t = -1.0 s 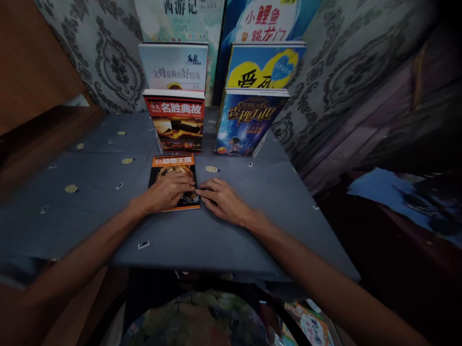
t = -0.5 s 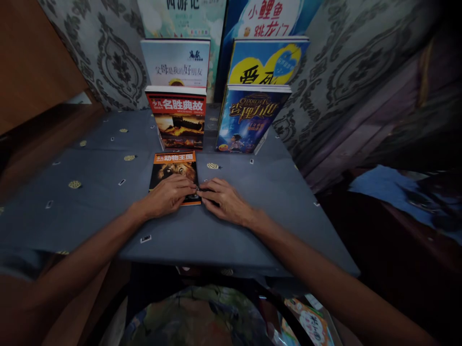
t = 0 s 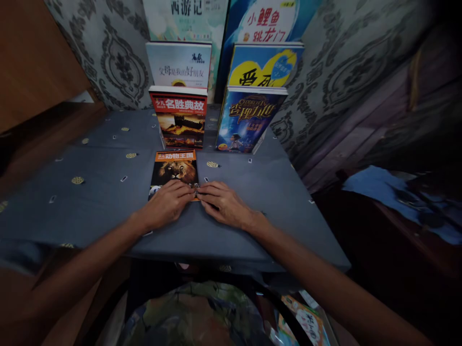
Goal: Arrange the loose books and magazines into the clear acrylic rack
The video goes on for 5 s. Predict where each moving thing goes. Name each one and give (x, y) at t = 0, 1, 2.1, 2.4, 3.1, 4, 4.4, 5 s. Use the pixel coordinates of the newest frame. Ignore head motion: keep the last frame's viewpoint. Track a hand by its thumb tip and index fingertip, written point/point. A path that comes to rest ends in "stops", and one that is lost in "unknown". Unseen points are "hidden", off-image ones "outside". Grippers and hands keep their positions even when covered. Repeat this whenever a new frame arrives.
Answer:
orange and black book with lion cover: (175, 174) (173, 175) (173, 175) (173, 175) (173, 175) (164, 175) (157, 176) (156, 173)
left hand: (188, 199)/(197, 198) (181, 209)/(193, 203) (171, 214)/(184, 203) (168, 214)/(178, 201) (160, 215)/(164, 202) (142, 193)/(143, 196) (142, 182)/(140, 182) (187, 175)/(181, 168)
right hand: (201, 202)/(194, 200) (200, 206)/(193, 206) (188, 215)/(177, 208) (189, 215)/(179, 209) (190, 211)/(183, 209) (157, 240)/(157, 228) (147, 235)/(145, 231) (194, 174)/(186, 164)

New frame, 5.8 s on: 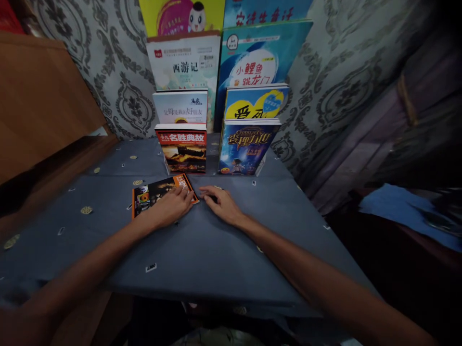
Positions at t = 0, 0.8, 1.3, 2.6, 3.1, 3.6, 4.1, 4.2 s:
orange and black book with lion cover: (165, 197) (163, 197) (164, 197) (163, 198) (163, 198) (167, 205) (178, 205) (180, 205)
left hand: (192, 203)/(192, 195) (186, 203)/(190, 199) (185, 203)/(189, 199) (189, 206)/(189, 195) (168, 187)/(165, 184) (164, 187)/(157, 188) (168, 188)/(169, 183) (169, 189)/(170, 183)
right hand: (204, 197)/(195, 189) (204, 199)/(193, 189) (204, 199)/(192, 191) (200, 206)/(191, 203) (201, 207)/(191, 205) (203, 204)/(196, 204) (207, 200)/(200, 192) (209, 198)/(201, 191)

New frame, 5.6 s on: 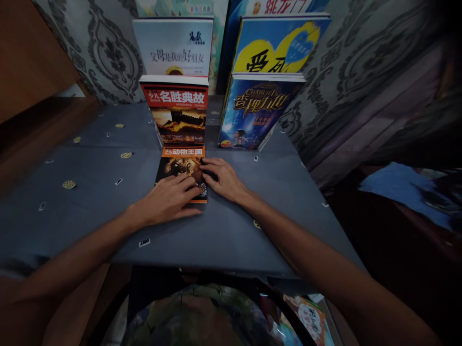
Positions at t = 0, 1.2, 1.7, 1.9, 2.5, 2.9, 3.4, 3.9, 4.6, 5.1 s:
left hand: (199, 208)/(200, 193) (196, 199)/(195, 193) (194, 201)/(194, 194) (195, 201)/(200, 193) (159, 208)/(171, 203) (167, 183)/(171, 174) (185, 158)/(188, 154) (193, 162)/(206, 156) (184, 196)/(202, 195) (177, 180)/(187, 172)
right hand: (204, 174)/(196, 168) (201, 179)/(194, 171) (200, 200)/(192, 169) (199, 202)/(191, 169) (199, 204)/(192, 170) (199, 204)/(191, 169) (198, 203)/(191, 170) (198, 204)/(193, 163) (197, 203)/(194, 165) (201, 200)/(185, 191)

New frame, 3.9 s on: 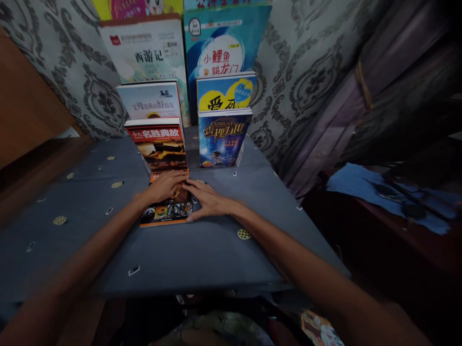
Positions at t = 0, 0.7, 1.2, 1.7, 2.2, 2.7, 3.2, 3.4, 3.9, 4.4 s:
left hand: (179, 185)/(190, 178) (171, 217)/(188, 214) (163, 203)/(173, 194) (164, 193)/(164, 183) (165, 187)/(162, 176) (164, 187)/(162, 176) (163, 187)/(159, 178) (163, 187)/(161, 178) (156, 184)/(157, 176) (153, 185)/(152, 180)
right hand: (184, 223)/(178, 186) (184, 222)/(179, 187) (187, 219)/(172, 212) (169, 205)/(166, 192) (172, 185)/(180, 172) (169, 195)/(180, 178) (169, 202)/(177, 183) (169, 202)/(177, 184) (171, 202)/(179, 183) (173, 197)/(179, 179)

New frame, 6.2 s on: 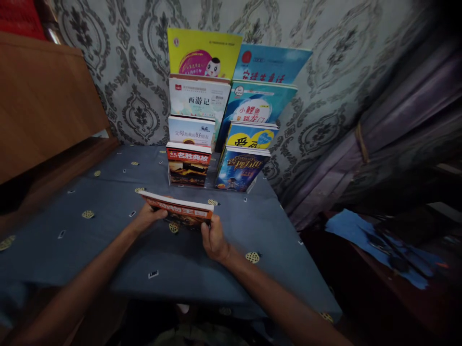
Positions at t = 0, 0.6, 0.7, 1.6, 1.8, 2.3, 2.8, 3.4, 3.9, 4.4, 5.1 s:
orange and black book with lion cover: (180, 212) (174, 211) (175, 209) (178, 202) (179, 199) (180, 190) (185, 180) (189, 167) (190, 164) stops
left hand: (169, 207)/(167, 200) (154, 211)/(155, 216) (153, 206)/(156, 215) (155, 193)/(160, 207) (154, 191)/(159, 203) (159, 181)/(162, 194) (165, 170)/(171, 182) (167, 153)/(176, 161) (168, 154)/(174, 165) (171, 153)/(176, 163) (175, 158)/(175, 163)
right hand: (201, 223)/(193, 213) (201, 220)/(192, 214) (201, 219)/(193, 213) (203, 215)/(194, 203) (201, 214)/(194, 201) (202, 202)/(195, 194) (205, 188)/(198, 183) (213, 166)/(205, 159) (212, 165)/(205, 159) (209, 167)/(205, 163) (208, 167)/(207, 166)

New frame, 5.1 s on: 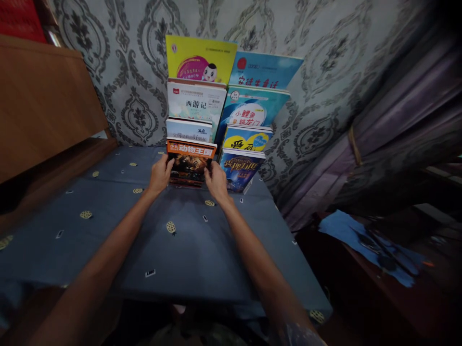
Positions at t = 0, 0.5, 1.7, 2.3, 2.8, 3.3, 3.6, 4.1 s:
left hand: (174, 159)/(173, 165) (172, 163)/(171, 165) (172, 155)/(177, 140) (184, 158)/(196, 143) (192, 160)/(206, 147) (172, 164)/(167, 152) (170, 168)/(172, 161) (169, 166)/(173, 165)
right hand: (205, 169)/(204, 168) (206, 171)/(204, 171) (203, 174)/(203, 173) (207, 173)/(203, 173) (208, 175)/(204, 176) stops

